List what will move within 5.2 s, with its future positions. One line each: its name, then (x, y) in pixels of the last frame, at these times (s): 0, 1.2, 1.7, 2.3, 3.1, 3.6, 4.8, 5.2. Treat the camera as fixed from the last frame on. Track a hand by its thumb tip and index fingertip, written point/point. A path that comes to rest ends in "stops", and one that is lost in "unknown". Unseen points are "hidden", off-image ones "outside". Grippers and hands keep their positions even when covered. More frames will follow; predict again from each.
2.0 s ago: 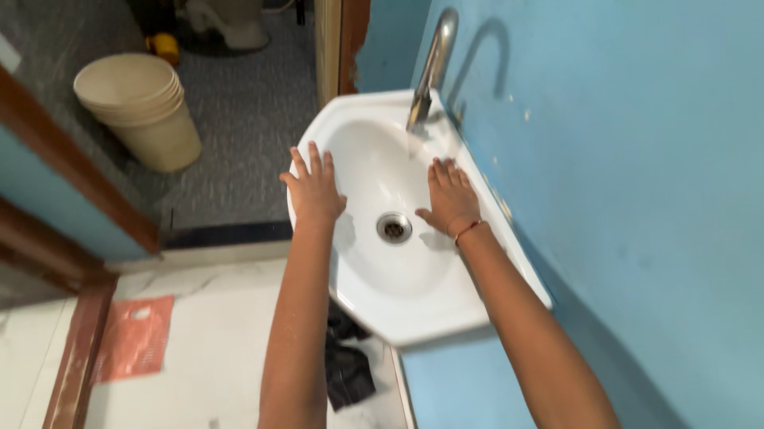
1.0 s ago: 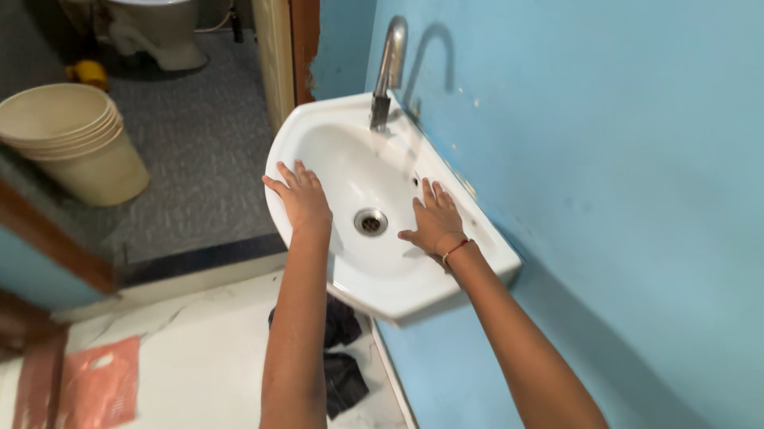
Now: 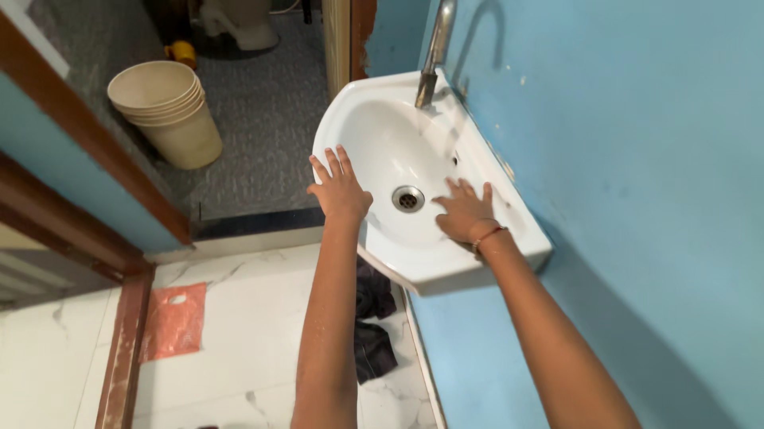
chrome faucet lever handle: (425, 92) (425, 92) (425, 92) (425, 92) (425, 92) (425, 92) (404, 94) (405, 96)
left hand: (360, 197)/(336, 147) (381, 185)/(366, 140) (353, 204)/(315, 175) (350, 193)/(337, 145) (351, 177)/(353, 127) (359, 163)/(360, 107) (380, 158)/(356, 100) (379, 156)/(355, 98)
right hand: (440, 218)/(435, 197) (425, 204)/(446, 178) (413, 221)/(432, 197) (434, 212)/(446, 171) (432, 197)/(436, 156) (416, 184)/(424, 154) (408, 146)/(418, 95) (402, 154)/(418, 96)

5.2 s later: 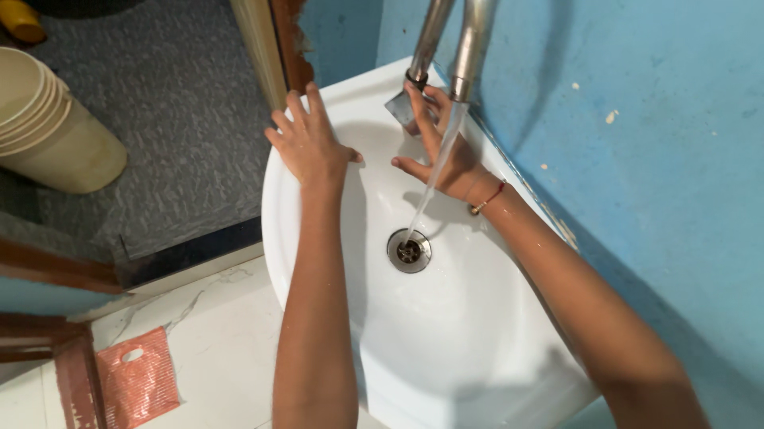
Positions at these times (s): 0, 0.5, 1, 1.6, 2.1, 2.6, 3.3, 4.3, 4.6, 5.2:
chrome faucet lever handle: (403, 111) (405, 116) (437, 126) (437, 126) (437, 126) (437, 126) (431, 125) (443, 132) stops
left hand: (359, 163)/(307, 86) (347, 154)/(310, 86) (387, 141)/(402, 145) (387, 126)/(371, 111) (397, 84)/(385, 99) (393, 82)/(380, 99) (380, 88)/(374, 103) (325, 157)/(305, 97) (316, 177)/(285, 108) (323, 187)/(296, 118)
right hand: (395, 167)/(409, 83) (385, 172)/(413, 80) (416, 169)/(404, 144) (468, 142)/(452, 139) (456, 150)/(446, 149) (450, 153)/(442, 153) (443, 159)/(438, 156) (427, 176)/(432, 111) (427, 170)/(431, 102) (421, 180)/(407, 130)

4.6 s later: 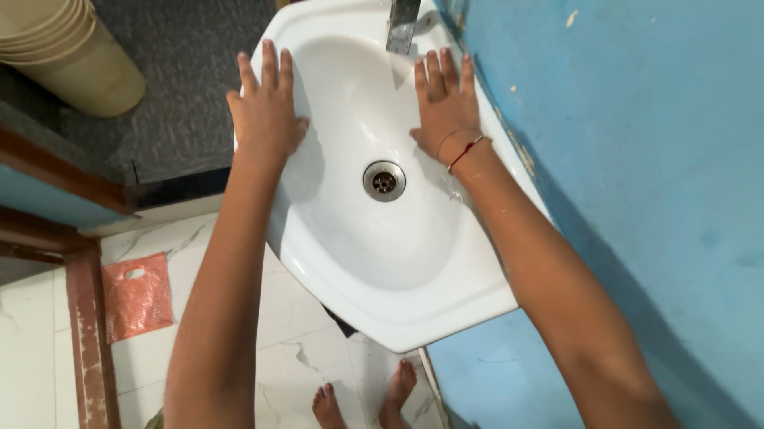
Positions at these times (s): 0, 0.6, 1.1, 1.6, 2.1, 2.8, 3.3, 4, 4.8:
chrome faucet lever handle: (402, 26) (402, 26) (402, 26) (402, 26) (402, 26) (402, 26) (402, 26) (402, 26) (397, 62)
left hand: (306, 125)/(282, 51) (311, 135)/(291, 61) (327, 130)/(314, 51) (316, 149)/(299, 72) (324, 146)/(289, 57) (326, 146)/(288, 58) (324, 146)/(289, 63) (326, 145)/(290, 62) (336, 134)/(293, 49)
right hand: (412, 130)/(421, 61) (405, 138)/(395, 86) (417, 135)/(403, 88) (414, 116)/(397, 78) (386, 96)/(415, 68) outside (408, 26)/(419, 29) (424, 2)/outside (412, 58)/(413, 52)

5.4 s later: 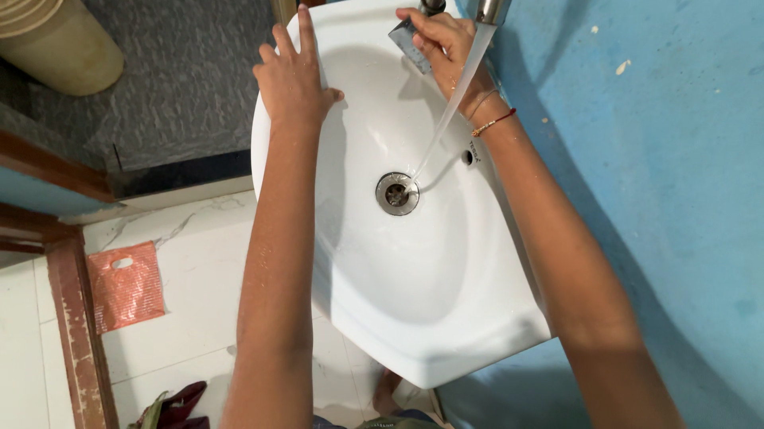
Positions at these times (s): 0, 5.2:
chrome faucet lever handle: (411, 46) (426, 42)
left hand: (339, 100)/(297, 6) (341, 85)/(301, 22)
right hand: (413, 34)/(401, 10) (425, 24)/(428, 26)

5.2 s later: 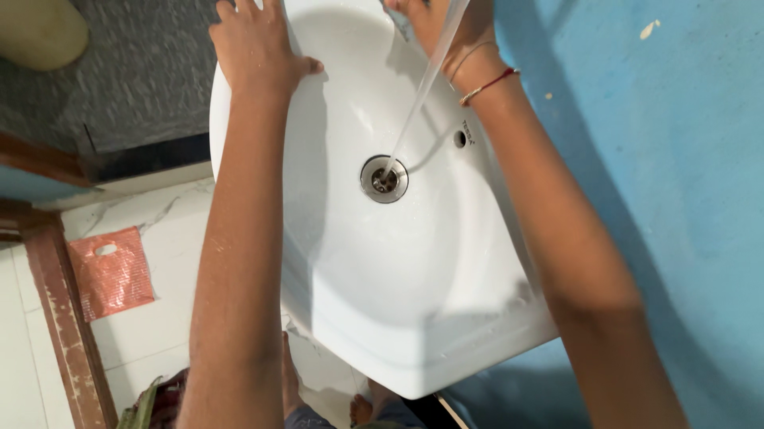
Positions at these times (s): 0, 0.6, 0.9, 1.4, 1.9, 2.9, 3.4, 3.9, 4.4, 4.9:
left hand: (314, 68)/outside (320, 86)/outside (318, 83)/outside (300, 119)/(282, 23) (289, 151)/(259, 67) (395, 203)/(355, 185) (368, 196)/(358, 175) (321, 190)/(279, 126) (297, 152)/(218, 94) (289, 127)/(268, 109)
right hand: outside/(407, 1) (423, 6)/(421, 15) (412, 158)/(429, 95) (429, 239)/(453, 172) (406, 155)/(408, 110) (399, 263)/(406, 211) (399, 271)/(406, 206) (336, 253)/(344, 225) (289, 205)/(305, 184) (269, 169)/(293, 139)

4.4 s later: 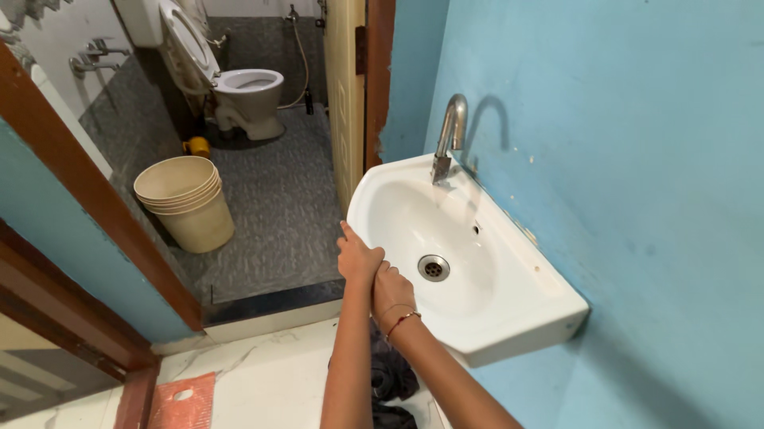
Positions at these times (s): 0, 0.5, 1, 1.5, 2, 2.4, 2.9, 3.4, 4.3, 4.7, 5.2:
left hand: (381, 254)/(340, 224) (375, 243)/(362, 237) (380, 223)/(375, 220) (392, 215)/(388, 208) (389, 223)/(390, 217) (370, 234)/(345, 236) (399, 266)/(367, 236) (391, 264)/(359, 228) (385, 264)/(357, 230) (386, 242)/(355, 214) (407, 211)/(379, 182)
right hand: (374, 288)/(385, 274) (360, 270)/(377, 250) (355, 243)/(378, 226) (362, 236)/(381, 216) (361, 261)/(384, 221) (378, 309)/(387, 264) (440, 307)/(443, 297) (461, 295)/(469, 287) (452, 315)/(463, 303) (390, 347)/(405, 297) (360, 290)/(382, 261)

